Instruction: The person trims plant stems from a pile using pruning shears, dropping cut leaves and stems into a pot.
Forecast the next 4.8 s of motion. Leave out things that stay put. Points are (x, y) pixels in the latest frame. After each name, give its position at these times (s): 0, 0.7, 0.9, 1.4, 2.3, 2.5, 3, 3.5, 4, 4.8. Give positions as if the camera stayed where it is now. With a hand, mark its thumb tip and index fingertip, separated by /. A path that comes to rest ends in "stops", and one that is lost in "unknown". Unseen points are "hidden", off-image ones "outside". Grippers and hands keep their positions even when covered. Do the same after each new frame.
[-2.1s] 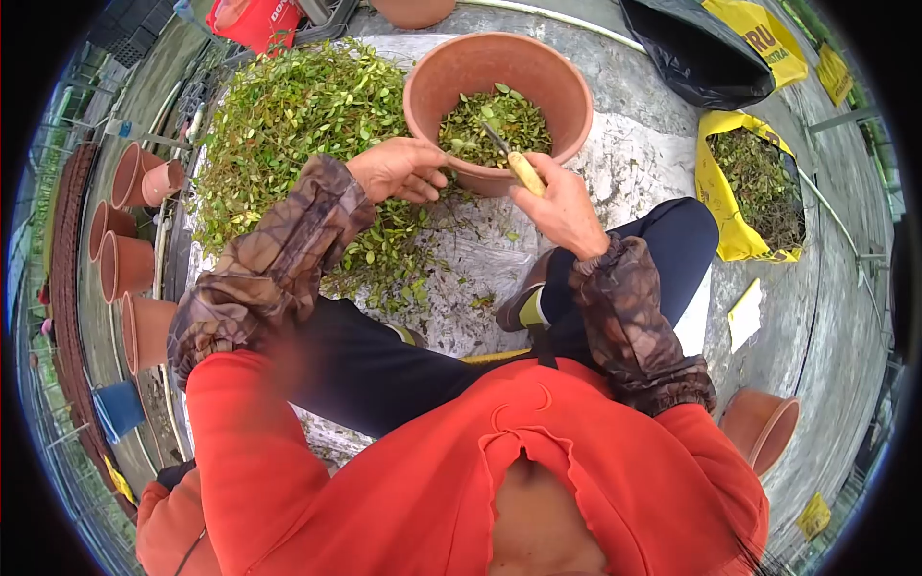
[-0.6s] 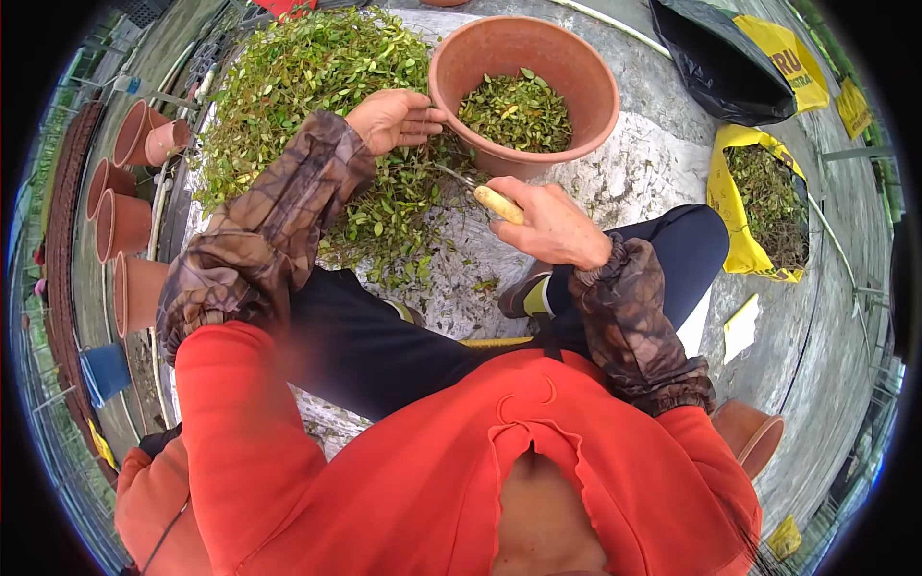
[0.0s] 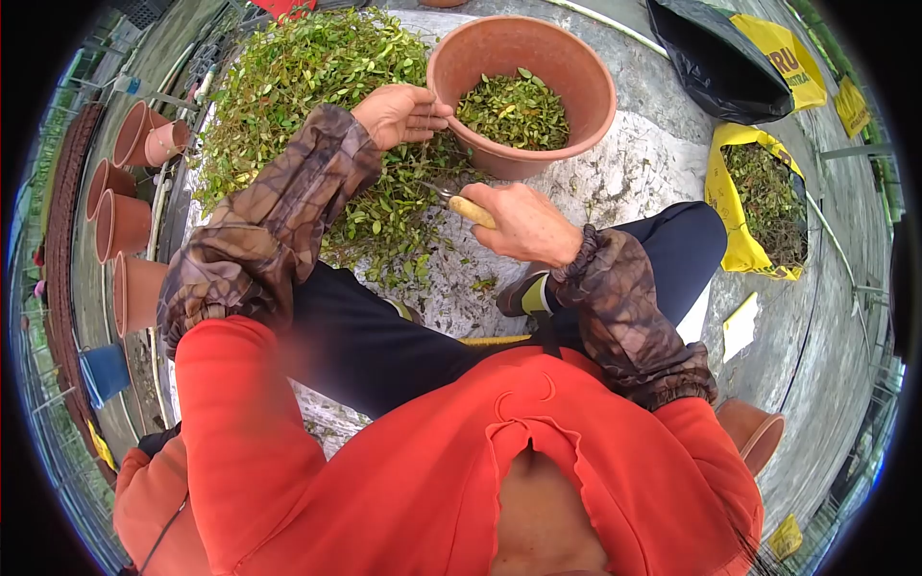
yellow-handled pruning shears: (455, 202) (533, 107) (548, 127) (546, 140) (519, 127) (487, 123) (513, 129) (517, 125) (523, 128) (533, 130)
thin plant stem: (444, 111) (501, 67) hidden hidden hidden hidden hidden hidden hidden hidden
stem with yellow-green leaves: hidden hidden hidden hidden (330, 57) (377, 62) (452, 49) (461, 47) (475, 53) (479, 120)
left hand: (431, 92)/(442, 99) (506, 54)/(503, 53) (507, 74)/(504, 73) (338, 70)/(342, 62) (323, 60)/(328, 51) (364, 64)/(368, 56) (436, 65)/(431, 59) (470, 75)/(468, 72) (494, 89)/(491, 74) (497, 110)/(490, 101)
right hand: (485, 230)/(471, 199) (550, 108)/(525, 112) (561, 123)/(543, 126) (536, 159)/(535, 150) (514, 161)/(511, 135) (487, 166)/(482, 130) (509, 182)/(505, 136) (525, 164)/(531, 134) (532, 165)/(540, 136) (548, 161)/(555, 148)

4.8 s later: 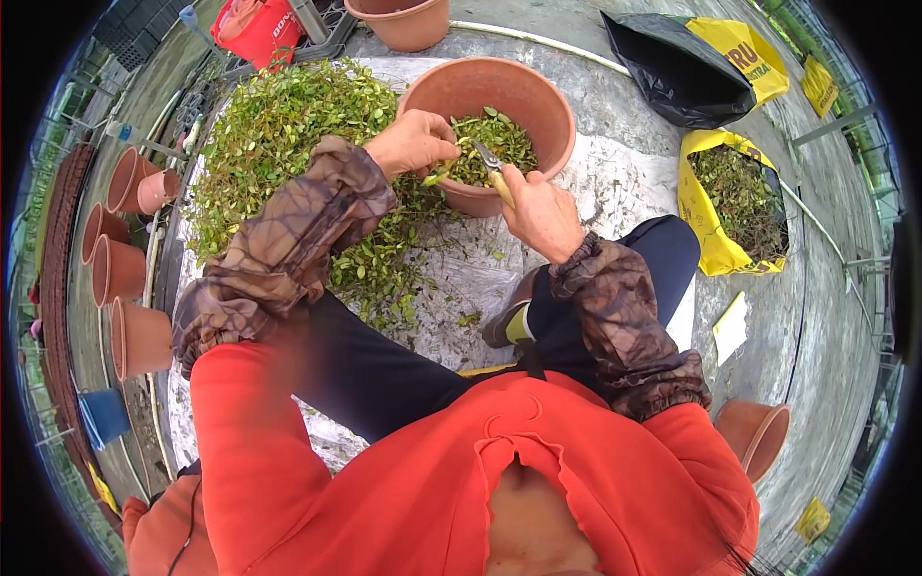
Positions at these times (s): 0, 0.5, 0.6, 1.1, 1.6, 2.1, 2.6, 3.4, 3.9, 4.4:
yellow-handled pruning shears: (494, 170) (497, 169) (498, 169) (487, 193) (455, 207) (453, 215) (446, 226) (505, 172) (512, 173) (503, 171)
stem with yellow-green leaves: (444, 166) (445, 166) (442, 166) (401, 166) (374, 190) (376, 198) (381, 194) (440, 150) (444, 143) (454, 148)
left hand: (459, 154)/(453, 147) (452, 167)/(445, 150) (446, 164)/(441, 149) (402, 158)/(403, 149) (374, 182)/(375, 171) (377, 193)/(380, 183) (382, 187)/(384, 179) (440, 140)/(435, 140) (440, 137)/(435, 137) (448, 150)/(445, 147)
right hand: (511, 197)/(516, 184) (513, 194)/(519, 181) (512, 195)/(520, 183) (487, 218)/(484, 206) (454, 235)/(455, 225) (453, 243)/(452, 237) (451, 254)/(450, 243) (503, 199)/(505, 190) (510, 201)/(514, 188) (502, 197)/(506, 183)

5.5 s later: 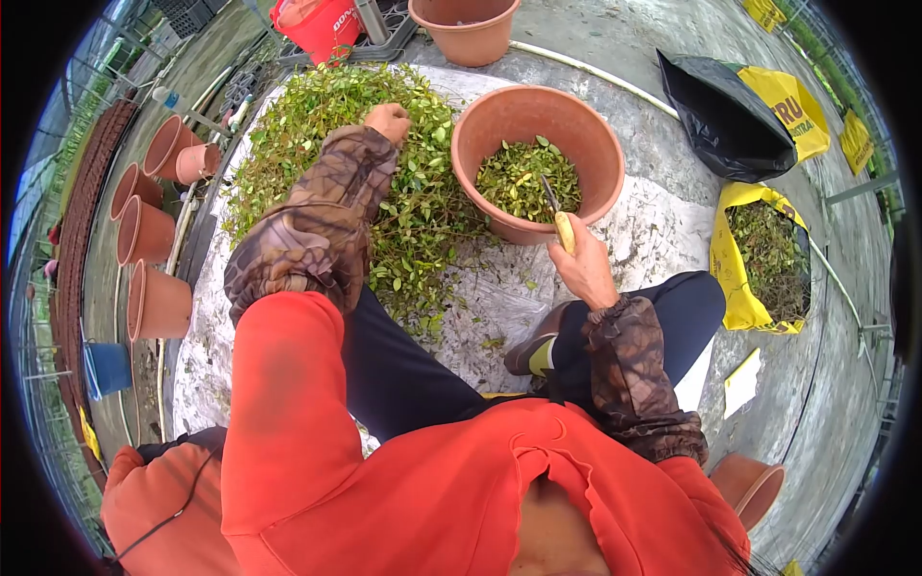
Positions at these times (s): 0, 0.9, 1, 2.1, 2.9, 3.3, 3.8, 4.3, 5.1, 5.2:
yellow-handled pruning shears: (559, 216) (558, 216) (559, 216) (558, 217) (476, 177) (672, 182) (518, 228) (530, 220) (564, 197) (565, 196)
long stem with green leaves: hidden hidden hidden (278, 124) (431, 210) (591, 255) (501, 262) (460, 206) (480, 187) (481, 187)
left hand: (410, 124)/(408, 122) (358, 168)/(360, 157) (346, 171)/(350, 162) (233, 94)/(244, 92) (410, 209)/(412, 184) (307, 195)/(300, 172) (494, 259)/(508, 271) (457, 204)/(457, 204) (475, 183)/(470, 180) (475, 181)/(471, 179)
right hand: (555, 242)/(563, 215) (552, 245)/(562, 215) (551, 245)/(562, 215) (553, 247)/(562, 214) (484, 193)/(464, 183) (692, 226)/(652, 187) (521, 271)/(504, 237) (530, 253)/(522, 225) (558, 224)/(557, 212) (558, 222)/(559, 210)

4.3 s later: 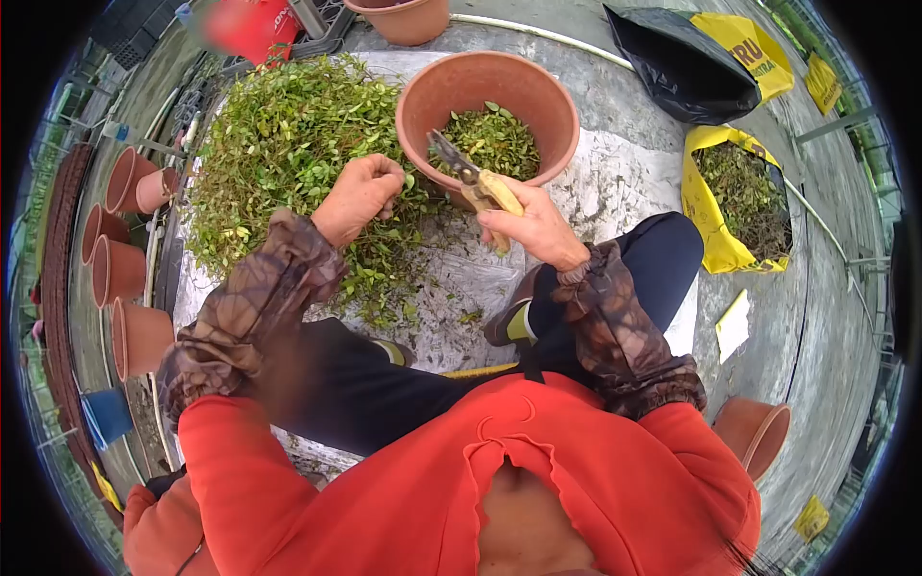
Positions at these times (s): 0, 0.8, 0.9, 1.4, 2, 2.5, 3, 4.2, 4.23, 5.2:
yellow-handled pruning shears: (478, 181) (515, 154) (516, 154) (517, 158) (494, 170) (496, 169) (481, 178) (513, 167) (512, 169) (524, 164)
long stem with green leaves: (406, 180) (425, 158) (426, 158) (433, 157) (443, 161) (447, 160) (447, 149) (451, 167) (450, 167) (443, 174)
left hand: (402, 178)/(403, 178) (419, 155)/(414, 153) (419, 153)/(416, 152) (424, 155)/(422, 154) (435, 159)/(433, 160) (438, 156)/(440, 156) (443, 148)/(436, 131) (444, 164)/(447, 164) (444, 162)/(446, 162) (439, 171)/(439, 173)
right hand: (482, 216)/(471, 189) (511, 183)/(510, 172) (511, 181)/(512, 169) (514, 180)/(512, 178) (492, 197)/(494, 180) (498, 197)/(499, 184) (486, 211)/(488, 197) (509, 192)/(514, 173) (509, 197)/(513, 178) (525, 190)/(530, 176)

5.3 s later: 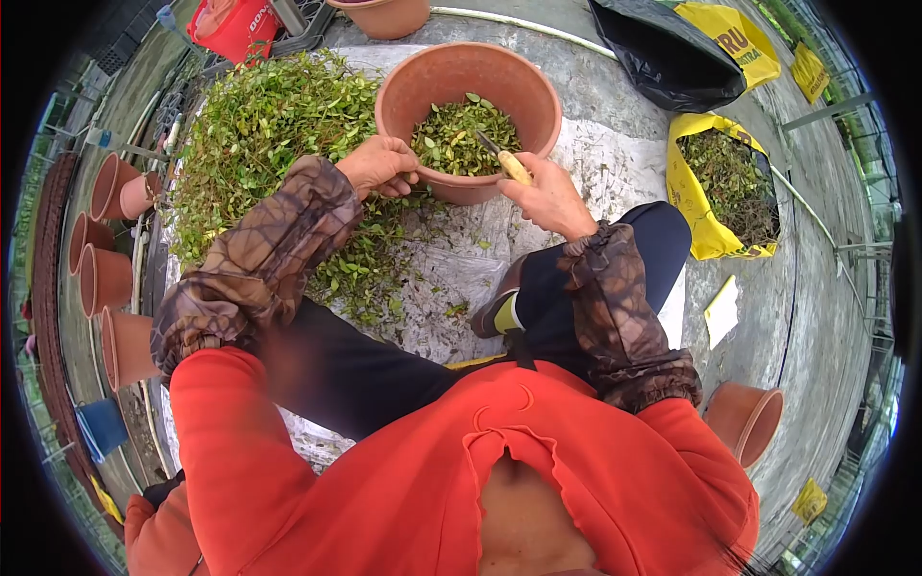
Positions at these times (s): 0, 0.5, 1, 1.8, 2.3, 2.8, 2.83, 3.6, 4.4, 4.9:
yellow-handled pruning shears: (503, 157) (486, 162) (474, 168) (430, 202) (470, 156) (497, 139) (497, 141) (489, 161) (364, 222) (372, 225)
long stem with green leaves: (419, 164) (424, 168) (431, 157) (409, 133) (422, 133) hidden hidden hidden hidden hidden
thin leafy sprig: hidden hidden hidden hidden hidden hidden hidden hidden (334, 206) (232, 183)
left hand: (415, 162)/(415, 166) (420, 171)/(419, 174) (431, 158)/(430, 162) (410, 120)/(408, 124) (421, 132)/(418, 134) (418, 84)/(404, 63) (402, 79)/(393, 65) (304, 177)/(300, 178) (328, 219)/(324, 213) (194, 152)/(201, 148)
right hand: (507, 185)/(509, 173) (489, 189)/(491, 176) (477, 196)/(479, 177) (452, 231)/(450, 203) (482, 189)/(482, 163) (497, 166)/(506, 140) (496, 169)/(504, 144) (491, 189)/(494, 150) (379, 251)/(375, 218) (392, 250)/(385, 219)

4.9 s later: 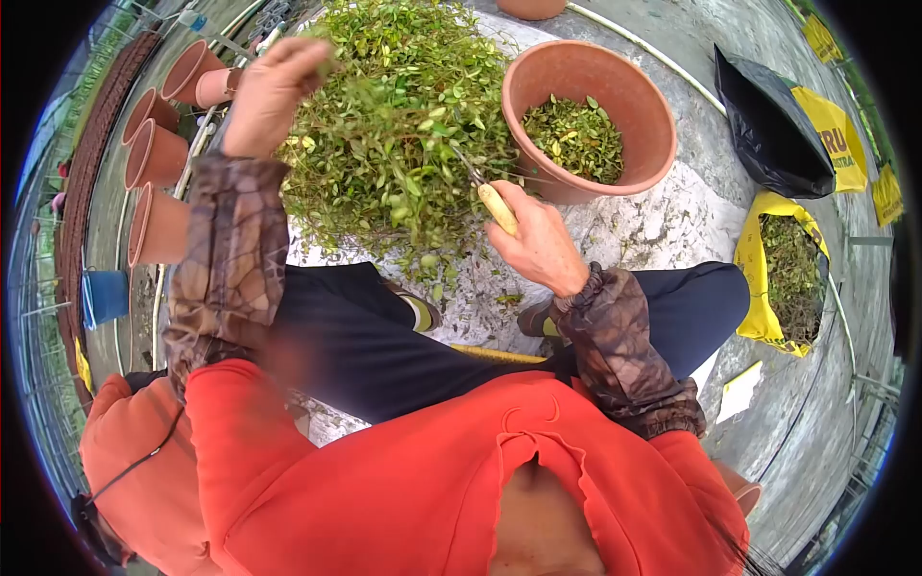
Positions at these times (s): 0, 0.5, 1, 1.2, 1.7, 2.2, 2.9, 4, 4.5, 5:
yellow-handled pruning shears: (484, 190) (484, 191) (557, 178) (603, 155) (619, 153) (617, 153) (596, 165) (601, 171) (608, 169) (610, 177)
thin leafy sprig: (351, 94) (409, 118) (531, 105) (596, 94) (558, 137) (559, 133) (564, 124) (541, 149) hidden hidden
left hand: (322, 48)/(328, 47) (404, 93)/(403, 97) (546, 92)/(539, 98) (587, 93)/(572, 102) (556, 126)/(551, 127) (559, 127)/(555, 125) (558, 126)/(560, 119) (538, 143)/(534, 147) (543, 187)/(537, 185) (565, 253)/(568, 242)
right hand: (496, 222)/(498, 189) (497, 231)/(495, 181) (568, 218)/(570, 180) (598, 192)/(606, 158) (615, 182)/(624, 158) (609, 183)/(615, 164) (595, 199)/(601, 174) (597, 200)/(599, 187) (602, 195)/(610, 179) (599, 193)/(606, 171)

